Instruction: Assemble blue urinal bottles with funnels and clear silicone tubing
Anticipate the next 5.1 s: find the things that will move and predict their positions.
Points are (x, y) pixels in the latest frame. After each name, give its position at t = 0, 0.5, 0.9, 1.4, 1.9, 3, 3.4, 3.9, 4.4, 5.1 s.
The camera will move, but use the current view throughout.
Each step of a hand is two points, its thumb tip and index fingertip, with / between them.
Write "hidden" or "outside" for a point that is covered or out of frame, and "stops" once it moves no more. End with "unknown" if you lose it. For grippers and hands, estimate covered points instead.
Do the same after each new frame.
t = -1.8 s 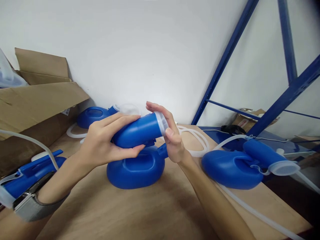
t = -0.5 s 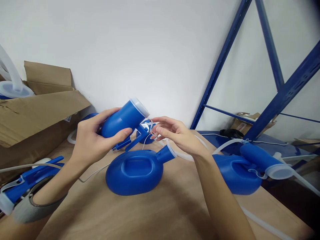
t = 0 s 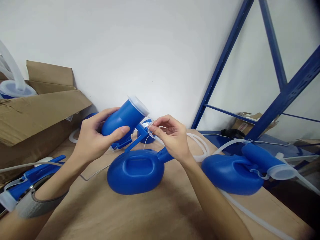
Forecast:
blue funnel with translucent lid: (125, 119) (121, 116) (124, 118) (124, 117) (120, 116) (201, 126) (190, 140) (190, 140) (182, 157) (182, 157)
blue urinal bottle: (136, 171) (136, 171) (136, 171) (136, 171) (136, 171) (137, 172) (133, 171) (123, 171) stops
clear silicone tube with cap: (200, 148) (200, 148) (200, 148) (200, 148) (200, 148) (200, 148) (200, 148) (200, 148) (176, 149) (191, 172)
left hand: (131, 127)/(124, 111) (125, 121)/(121, 110) (130, 126)/(123, 112) (130, 125)/(120, 110) (129, 121)/(116, 105) (148, 159)/(148, 148) (143, 157)/(142, 152) (133, 158)/(135, 149) (134, 157)/(134, 150) (140, 156)/(135, 149)
right hand: (148, 126)/(154, 125) (147, 129)/(142, 123) (148, 128)/(143, 123) (145, 132)/(140, 123) (143, 132)/(138, 121) (195, 121)/(193, 117) (188, 136)/(185, 131) (187, 136)/(186, 133) (176, 139)/(176, 132) (166, 136)/(163, 132)

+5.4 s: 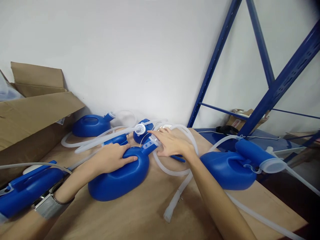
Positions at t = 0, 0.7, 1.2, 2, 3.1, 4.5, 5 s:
blue urinal bottle: (120, 175) (120, 174) (121, 174) (120, 172) (122, 171) (122, 180) (123, 182)
clear silicone tube with cap: (175, 173) (173, 180) (173, 181) (170, 181) (176, 184) (177, 189) (177, 190)
left hand: (138, 156)/(133, 149) (138, 156)/(136, 148) (139, 156)/(137, 150) (139, 157)/(136, 149) (139, 155)/(133, 152) (143, 147)/(131, 159) (145, 150)/(137, 160)
right hand: (157, 149)/(148, 132) (157, 148)/(151, 142) (146, 160)/(150, 142) (144, 147)/(149, 143) (148, 151)/(156, 143) (149, 145)/(150, 139) (146, 146)/(151, 141)

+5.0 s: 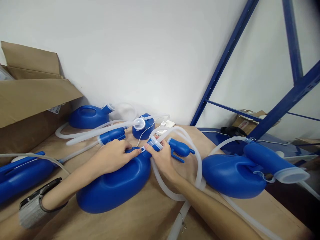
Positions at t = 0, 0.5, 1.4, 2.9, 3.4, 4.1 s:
blue urinal bottle: (115, 182) (115, 181) (115, 179) (93, 171) (87, 181) (87, 181)
clear silicone tube with cap: (176, 197) (176, 197) (174, 195) (160, 201) (172, 190) (176, 176)
left hand: (143, 148)/(133, 157) (144, 150)/(126, 159) (142, 147)/(129, 157) (119, 138)/(110, 140) (163, 154)/(170, 150) (177, 151)/(183, 137)
right hand: (145, 143)/(151, 138) (145, 145)/(151, 138) (146, 144)/(154, 139) outside (198, 183)/(184, 173) (197, 161)/(188, 150)

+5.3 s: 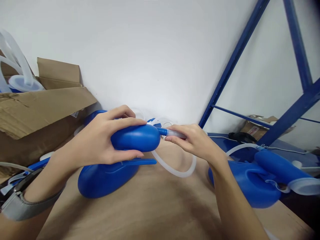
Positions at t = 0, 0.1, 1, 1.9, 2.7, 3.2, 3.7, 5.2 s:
blue funnel with translucent lid: (134, 138) (134, 139) (148, 150) (147, 139) (144, 137) (143, 125) hidden (128, 105)
clear silicone tube with cap: (180, 174) (178, 173) (171, 181) (177, 205) (175, 201) (176, 198) (177, 201) (177, 222)
left hand: (144, 151)/(147, 124) (143, 152)/(149, 124) (145, 159)/(157, 141) (147, 149)/(160, 125) (145, 147)/(156, 125) (132, 109)/(136, 104) (144, 133)/(127, 112) (129, 111)/(118, 98)
right hand: (164, 137)/(164, 137) (165, 137)/(165, 138) (174, 148)/(180, 158) (172, 128)/(174, 135) (171, 136)/(171, 129) (174, 129)/(172, 118) (185, 138)/(176, 132) (186, 116)/(181, 123)

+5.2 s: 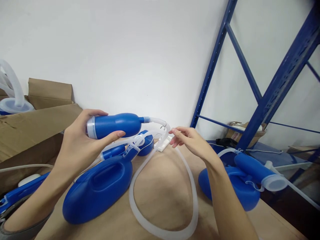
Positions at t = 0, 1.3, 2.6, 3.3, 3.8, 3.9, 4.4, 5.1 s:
blue funnel with translucent lid: (115, 126) (127, 134) (127, 134) (128, 135) (89, 113) (75, 105) (77, 112) (97, 160)
clear silicone tube with cap: (167, 235) (169, 226) (153, 233) (172, 233) (167, 212) (166, 214) outside (188, 223)
left hand: (119, 127)/(108, 116) (132, 141)/(121, 124) (133, 140)/(118, 125) (134, 139)/(122, 124) (96, 113)/(73, 101) (78, 106)/(54, 96) (82, 108)/(67, 99) (94, 171)/(102, 145)
right hand: (170, 128)/(167, 135) (156, 127)/(155, 141) (157, 129)/(156, 143) (157, 129)/(152, 143) (162, 146)/(165, 133) (167, 145)/(173, 130) (172, 145)/(174, 137) (194, 122)/(195, 119)

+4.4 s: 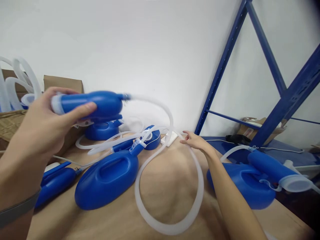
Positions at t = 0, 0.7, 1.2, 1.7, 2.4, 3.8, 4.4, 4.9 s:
blue funnel with translucent lid: (90, 107) (109, 152) (123, 147) (122, 155) (139, 153) (138, 146) (142, 155) (192, 72)
blue urinal bottle: (107, 179) (107, 179) (107, 179) (107, 179) (139, 167) hidden (157, 167) (167, 84)
clear silicone tube with cap: (171, 229) (196, 215) (200, 227) (193, 228) (204, 231) hidden (211, 224) (223, 186)
left hand: (95, 102)/(79, 94) (107, 162)/(113, 138) (127, 148)/(129, 127) (130, 149)/(134, 135) (142, 157)/(144, 141) (140, 137)/(135, 140) (142, 126)/(143, 128) (135, 123)/(134, 121)
right hand: (180, 140)/(182, 132) (205, 117)/(206, 114) (183, 128)/(184, 113) (145, 156)/(141, 131) (157, 160)/(154, 146) unknown

